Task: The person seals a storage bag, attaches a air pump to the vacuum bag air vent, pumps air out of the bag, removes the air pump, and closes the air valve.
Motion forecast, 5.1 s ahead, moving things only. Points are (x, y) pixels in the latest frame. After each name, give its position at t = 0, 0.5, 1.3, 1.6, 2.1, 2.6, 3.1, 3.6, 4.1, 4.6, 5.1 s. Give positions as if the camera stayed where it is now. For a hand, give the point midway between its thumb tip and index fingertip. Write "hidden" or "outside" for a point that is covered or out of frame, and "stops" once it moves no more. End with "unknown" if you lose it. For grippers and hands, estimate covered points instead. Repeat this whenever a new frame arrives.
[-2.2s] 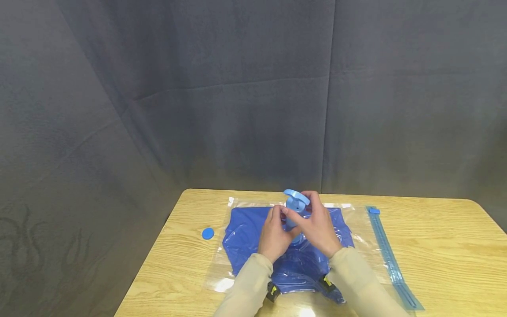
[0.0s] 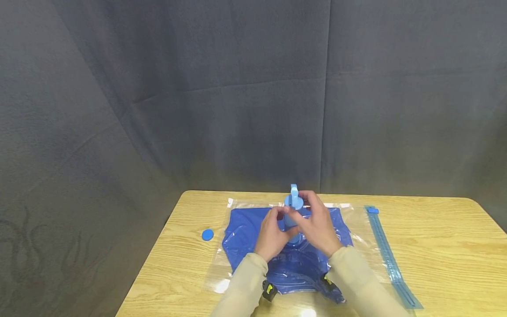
left hand: (293, 216) (294, 216) (292, 219) (292, 219) (291, 219) (293, 219) (292, 219) (291, 219) (290, 219) (282, 224) (281, 240)
right hand: (289, 200) (292, 196) (289, 201) (288, 202) (289, 202) (293, 197) (301, 195) (294, 204) (291, 209) (291, 208) (294, 201)

